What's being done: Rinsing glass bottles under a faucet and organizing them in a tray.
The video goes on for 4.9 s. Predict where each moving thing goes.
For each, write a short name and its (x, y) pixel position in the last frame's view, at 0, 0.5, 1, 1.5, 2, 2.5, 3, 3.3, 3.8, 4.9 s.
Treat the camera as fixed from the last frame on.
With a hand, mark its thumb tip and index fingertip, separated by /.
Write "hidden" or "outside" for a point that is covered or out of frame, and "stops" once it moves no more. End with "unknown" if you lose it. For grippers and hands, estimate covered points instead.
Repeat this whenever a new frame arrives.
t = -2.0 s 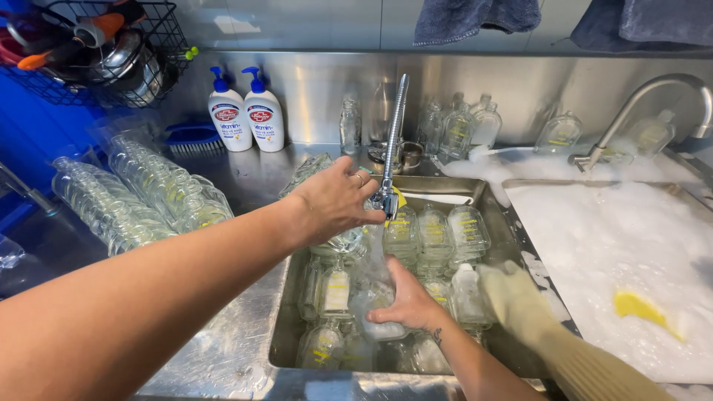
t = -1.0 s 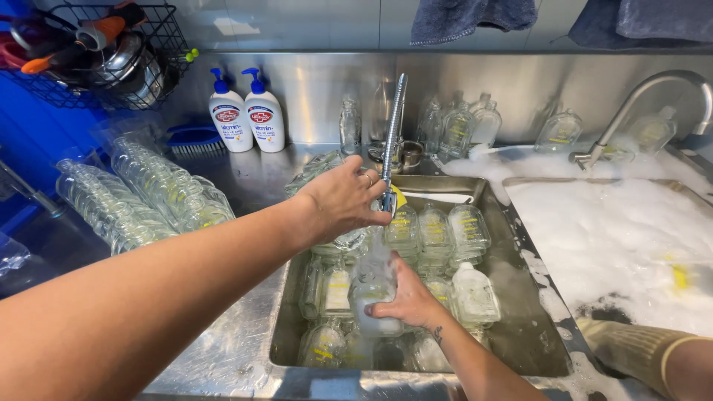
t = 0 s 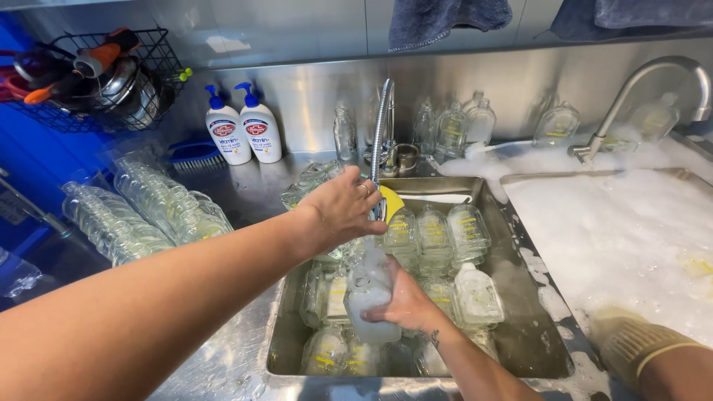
bunch of clear glass bottles with yellow print: (312, 189) (302, 190) (284, 217) (245, 244) (234, 270) (230, 256) stops
bunch of clear glass bottles with yellow print: (372, 302) (371, 306) (375, 301) (375, 302) (377, 304) (376, 304) (374, 302) (371, 287) stops
left hand: (332, 239)/(377, 226) (327, 230)/(364, 226) (293, 246)/(284, 186) (276, 250)/(221, 219) (255, 283)/(236, 231) (251, 272)/(235, 217) (336, 272)/(312, 242) (383, 314)/(366, 260) (384, 313)/(361, 269) (388, 304)/(364, 268)
right hand: (358, 316)/(371, 257) (357, 317)/(374, 266) (363, 312)/(381, 259) (364, 310)/(381, 258) (365, 315)/(380, 256) (365, 314)/(371, 261) (363, 307)/(374, 257) (363, 302)/(374, 254) (364, 298)/(372, 257) (488, 283)/(490, 296)

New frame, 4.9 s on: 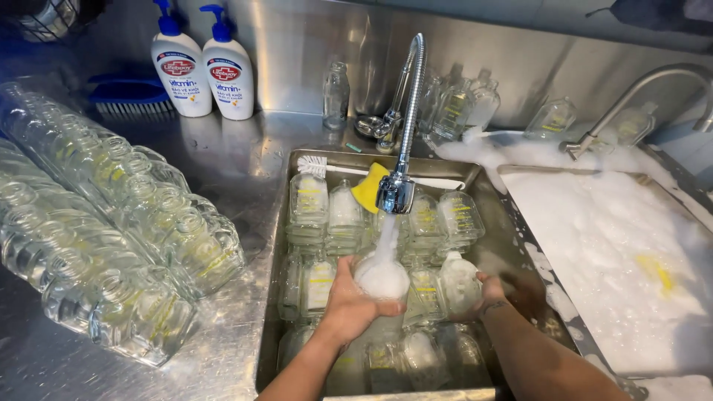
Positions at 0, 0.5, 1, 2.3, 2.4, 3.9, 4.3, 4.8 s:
bunch of clear glass bottles with yellow print: (381, 283) (377, 285) (372, 285) (366, 294) (366, 292) (358, 306) (346, 312) (334, 320)
bunch of soapy clear glass bottles: (459, 286) (462, 280) (476, 265) (474, 225) (469, 229) (462, 237) stops
left hand: (402, 307)/(365, 260) (402, 312)/(362, 263) (396, 312)/(354, 261) (392, 321)/(351, 270) (391, 320)/(351, 271) (374, 337)/(345, 279) (359, 346)/(344, 281) (344, 354)/(342, 285)
right hand: (475, 274)/(471, 287) (475, 277)/(471, 280) (488, 255)/(482, 269) (484, 246)/(467, 217) (478, 249)/(460, 220) (471, 233)/(457, 219) (465, 236)/(453, 222) (463, 236)/(451, 226)

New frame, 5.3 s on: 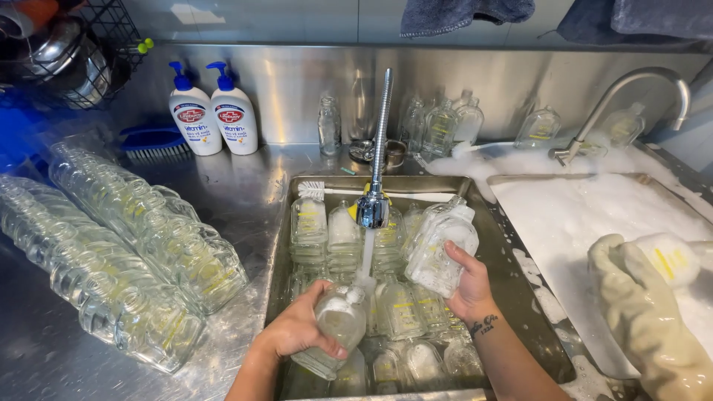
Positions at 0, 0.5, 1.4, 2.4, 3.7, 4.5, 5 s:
bunch of clear glass bottles with yellow print: (335, 327) (357, 305) (358, 291) (320, 285) (289, 236) (293, 232) (292, 230)
bunch of soapy clear glass bottles: (441, 248) (446, 244) (451, 243) (399, 304) (371, 314) stops
left hand: (344, 357)/(339, 295) (375, 330)/(347, 271) (383, 317)/(347, 268) (314, 325)/(304, 250) (333, 269)/(358, 230) (340, 270)/(358, 229) (342, 270)/(355, 232)
right hand: (445, 245)/(436, 238) (451, 241)/(442, 229) (465, 232)/(449, 222) (394, 323)/(387, 258) (362, 343)/(368, 279) (361, 343)/(365, 271) (363, 343)/(367, 268)

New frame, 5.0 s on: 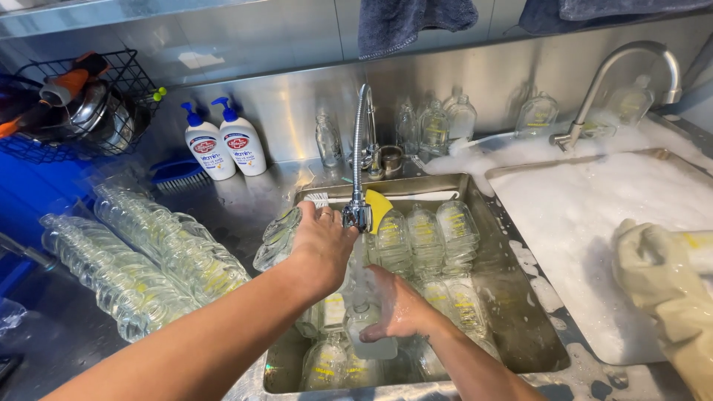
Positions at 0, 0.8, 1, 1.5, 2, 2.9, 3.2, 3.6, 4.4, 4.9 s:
bunch of clear glass bottles with yellow print: (285, 241) (285, 239) (286, 237) (288, 240) (289, 247) (281, 253) (281, 256) (275, 256) (266, 262) (263, 266)
left hand: (332, 273)/(344, 237) (338, 271)/(343, 237) (337, 270)/(343, 238) (337, 276)/(341, 239) (333, 300)/(334, 270) (326, 306)/(320, 275) (319, 292)/(326, 274) (313, 292)/(319, 273) (304, 284)/(308, 272) (303, 289)/(310, 275)
right hand: (359, 338)/(363, 269) (360, 342)/(359, 281) (361, 340)/(355, 282) (360, 340)/(347, 279) (363, 341)/(350, 273) (360, 341)/(365, 280) (356, 325)/(371, 266) (361, 319)/(370, 272) (359, 323)/(373, 267) (356, 321)/(370, 265)

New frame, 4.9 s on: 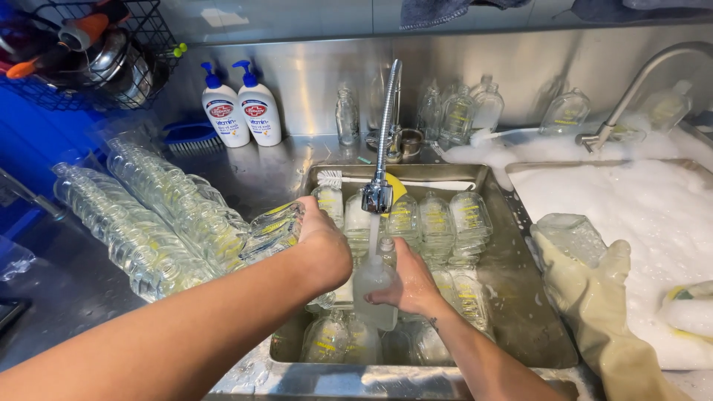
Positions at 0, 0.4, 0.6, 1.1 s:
bunch of clear glass bottles with yellow print: (278, 235) (272, 232) (302, 272) (303, 209)
left hand: (318, 263)/(324, 249) (303, 269)/(331, 235) (292, 304)/(334, 223) (333, 233)/(282, 189)

